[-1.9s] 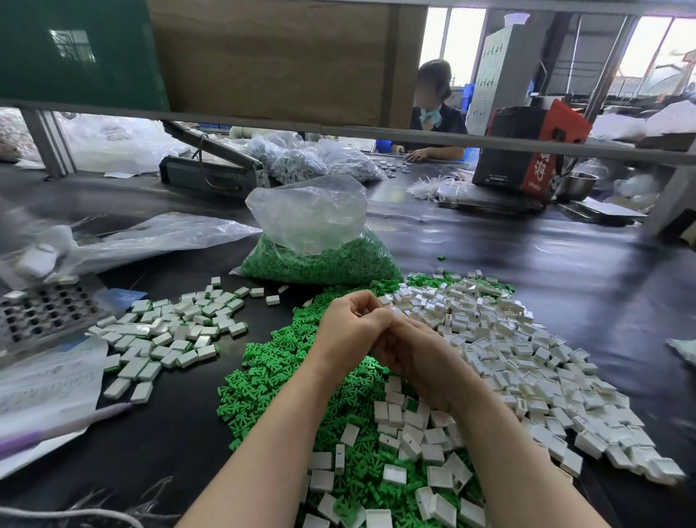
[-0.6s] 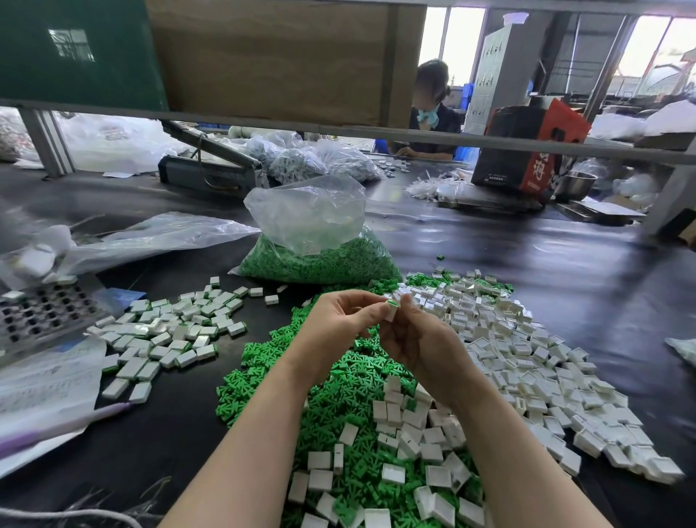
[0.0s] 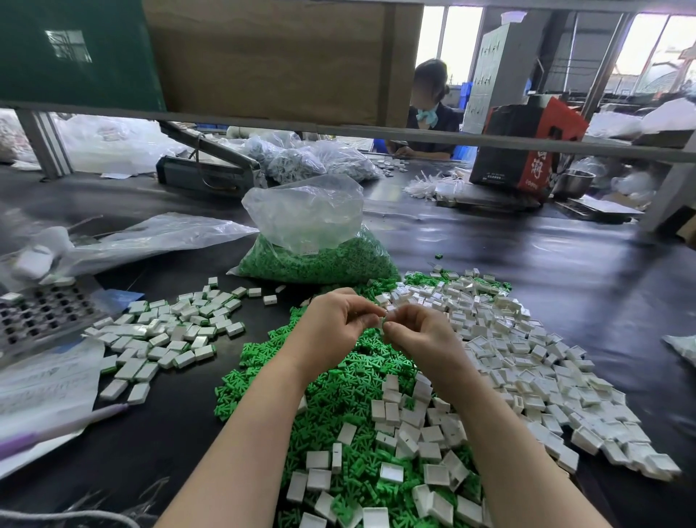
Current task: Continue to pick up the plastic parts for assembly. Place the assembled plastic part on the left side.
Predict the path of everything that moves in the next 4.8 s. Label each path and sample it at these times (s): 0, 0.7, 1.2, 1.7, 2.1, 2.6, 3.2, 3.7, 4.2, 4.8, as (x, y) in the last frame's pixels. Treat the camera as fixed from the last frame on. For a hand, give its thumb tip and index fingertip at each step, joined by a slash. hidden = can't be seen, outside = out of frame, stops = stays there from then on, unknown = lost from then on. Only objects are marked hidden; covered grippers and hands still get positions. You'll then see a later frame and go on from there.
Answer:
white plastic housing: hidden hidden hidden hidden (392, 314) (370, 308) (361, 302) (376, 314) (378, 308) (379, 308)
green plastic insert: hidden hidden hidden hidden hidden hidden (376, 312) (389, 307) stops
left hand: (377, 318)/(388, 314) (379, 326)/(392, 325) (215, 315)/(217, 316) (312, 304)/(319, 303) (388, 335)/(393, 313) (372, 306)/(376, 303) (362, 301)/(364, 301) (382, 322)/(366, 321) (376, 310)/(372, 306) (382, 309)/(378, 305)
right hand: (381, 327)/(381, 327) (380, 329)/(384, 339) (426, 329)/(426, 317) (439, 334)/(433, 332) (379, 322)/(388, 305) (368, 362)/(363, 348) (386, 323)/(380, 315) (393, 311)/(387, 299) (398, 309)/(397, 306) (395, 305)/(392, 303)

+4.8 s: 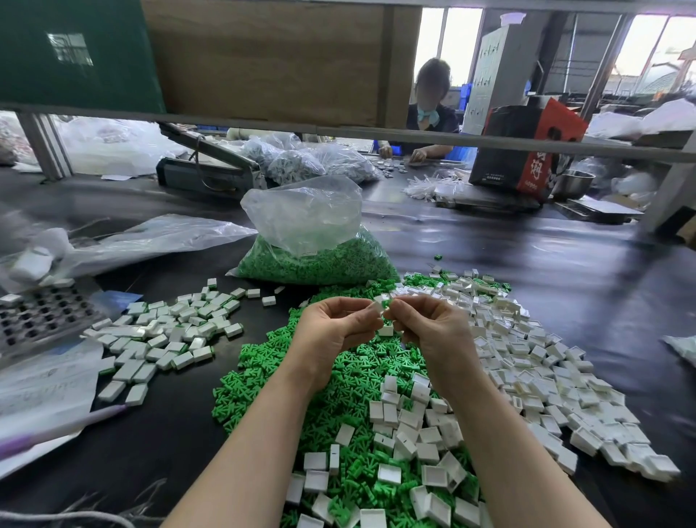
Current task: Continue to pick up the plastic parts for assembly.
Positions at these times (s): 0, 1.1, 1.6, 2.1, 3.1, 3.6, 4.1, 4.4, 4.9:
white plastic housing: (377, 309) (376, 327) (379, 338) (380, 343) (381, 321) (375, 325) (375, 326) (375, 332) (379, 338)
green plastic insert: (386, 308) (382, 327) (382, 338) (384, 343) (390, 324) (387, 322) (383, 328) (381, 332) hidden
left hand: (380, 310)/(377, 306) (377, 323)/(375, 344) (383, 336)/(376, 352) (381, 341)/(369, 356) (382, 324)/(377, 337) (374, 323)/(373, 341) (377, 325)/(374, 342) (378, 327)/(382, 342) (381, 336)/(378, 351)
right hand: (394, 306)/(390, 304) (382, 327)/(384, 346) (379, 340)/(380, 351) (378, 348)/(381, 358) (390, 320)/(394, 346) (387, 321)/(388, 335) (384, 327)/(389, 342) (381, 331)/(384, 352) (379, 340)/(381, 355)

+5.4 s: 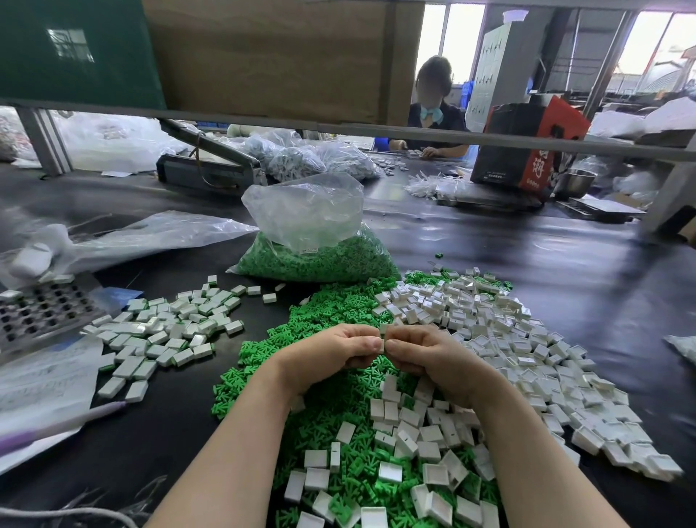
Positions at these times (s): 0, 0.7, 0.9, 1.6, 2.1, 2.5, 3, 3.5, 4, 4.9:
left hand: (386, 344)/(388, 353) (386, 345)/(388, 356) (385, 347)/(392, 351) (383, 332)/(390, 346) (382, 343)/(380, 356) (382, 343)/(383, 356) (381, 340)/(377, 357) (379, 329)/(384, 344) (382, 328)/(385, 345) (382, 340)/(381, 352)
right hand: (380, 346)/(382, 356) (380, 345)/(376, 349) (381, 348)/(381, 355) (383, 332)/(383, 355) (379, 346)/(388, 366) (378, 344)/(388, 364) (379, 341)/(387, 362) (381, 327)/(387, 352) (381, 328)/(389, 351) (377, 341)/(382, 359)

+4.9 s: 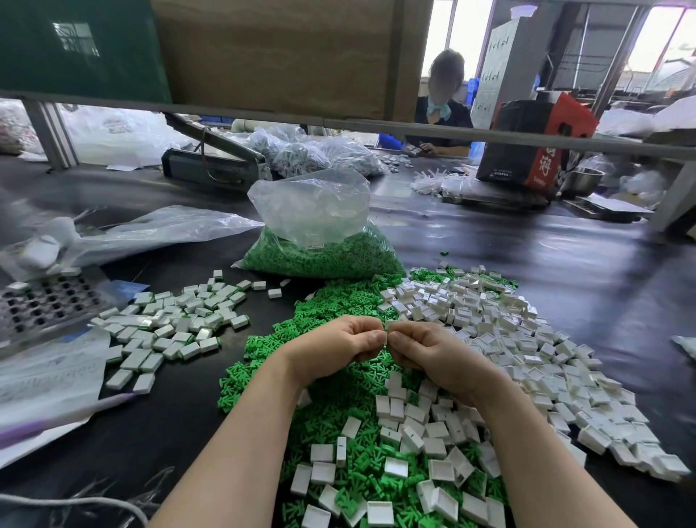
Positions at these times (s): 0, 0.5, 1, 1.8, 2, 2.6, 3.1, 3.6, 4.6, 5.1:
white plastic housing: (386, 335) (387, 324) (396, 316) (396, 320) (396, 321) (398, 322) (398, 315) (399, 310) stops
green plastic insert: (390, 324) (390, 323) (399, 315) (399, 320) (399, 321) (401, 322) (401, 315) (401, 308) stops
left hand: (387, 337)/(387, 348) (387, 324)/(391, 339) (393, 318)/(399, 312) (393, 319)/(402, 312) (393, 322)/(402, 314) (396, 323)/(402, 316) (395, 315)/(405, 308) (398, 313)/(403, 310) (402, 315)/(399, 319) (396, 309)/(400, 310)
right hand: (383, 337)/(387, 355) (390, 324)/(393, 348) (400, 302)/(378, 331) (402, 308)/(381, 327) (401, 312)/(382, 331) (402, 311)/(381, 326) (400, 306)/(371, 314) (404, 301)/(380, 317) (390, 312)/(366, 306) (405, 299)/(380, 312)

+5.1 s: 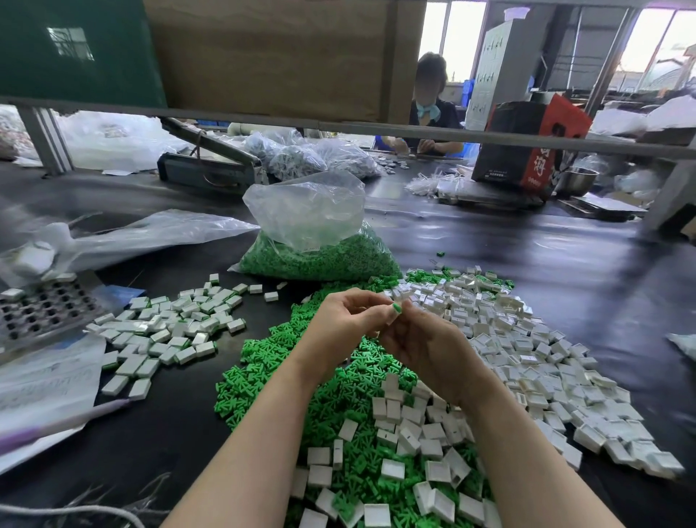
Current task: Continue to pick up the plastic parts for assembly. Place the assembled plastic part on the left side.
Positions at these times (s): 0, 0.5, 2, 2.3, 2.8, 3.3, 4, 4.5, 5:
white plastic housing: (394, 310) (363, 304) hidden hidden hidden hidden hidden hidden hidden
white plastic housing: hidden hidden hidden hidden (386, 344) (372, 309) (367, 306) (375, 306) (387, 310)
left hand: (392, 311)/(396, 312) (365, 305)/(365, 304) (375, 328)/(379, 326) (371, 333)/(377, 330) (374, 331)/(377, 328) (377, 311)/(371, 307) (370, 306)/(368, 303) (378, 304)/(374, 305) (391, 311)/(384, 310)
right hand: (400, 301)/(377, 314) (404, 311)/(400, 315) (424, 335)/(423, 328) (407, 335)/(392, 315) (378, 343)/(382, 336) (366, 357)/(362, 341) (371, 345)/(368, 344) (404, 303)/(402, 298) (403, 302)/(401, 304)

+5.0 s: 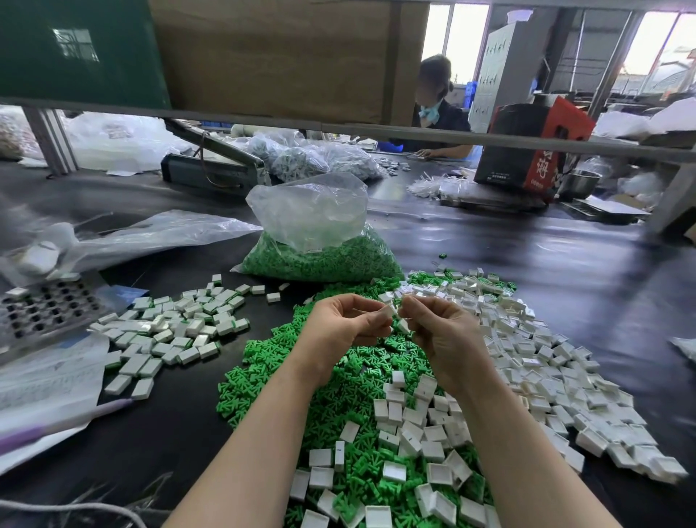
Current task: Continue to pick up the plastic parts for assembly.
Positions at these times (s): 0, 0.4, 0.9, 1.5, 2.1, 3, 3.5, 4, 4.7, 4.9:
white plastic housing: (389, 311) (387, 309) (381, 306) (384, 312) (382, 322) (384, 340) (384, 339) (382, 329) (384, 336) (384, 330)
green plastic insert: (399, 307) (398, 310) (394, 303) (389, 310) (388, 319) hidden hidden (386, 329) (388, 323) (388, 321)
left hand: (392, 313)/(386, 312) (391, 310)/(386, 309) (385, 308)/(381, 306) (381, 312)/(382, 308) (381, 319)/(379, 341) (385, 340)/(383, 351) (386, 340)/(385, 351) (385, 327)/(386, 341) (387, 333)/(388, 350) (387, 328)/(391, 343)
right hand: (405, 304)/(403, 306) (404, 305)/(403, 306) (401, 308)/(394, 297) (391, 314)/(392, 308) (386, 323)/(388, 338) (382, 344)/(388, 359) (382, 344)/(387, 356) (386, 329)/(392, 353) (383, 337)/(385, 359) (382, 330)/(385, 354)

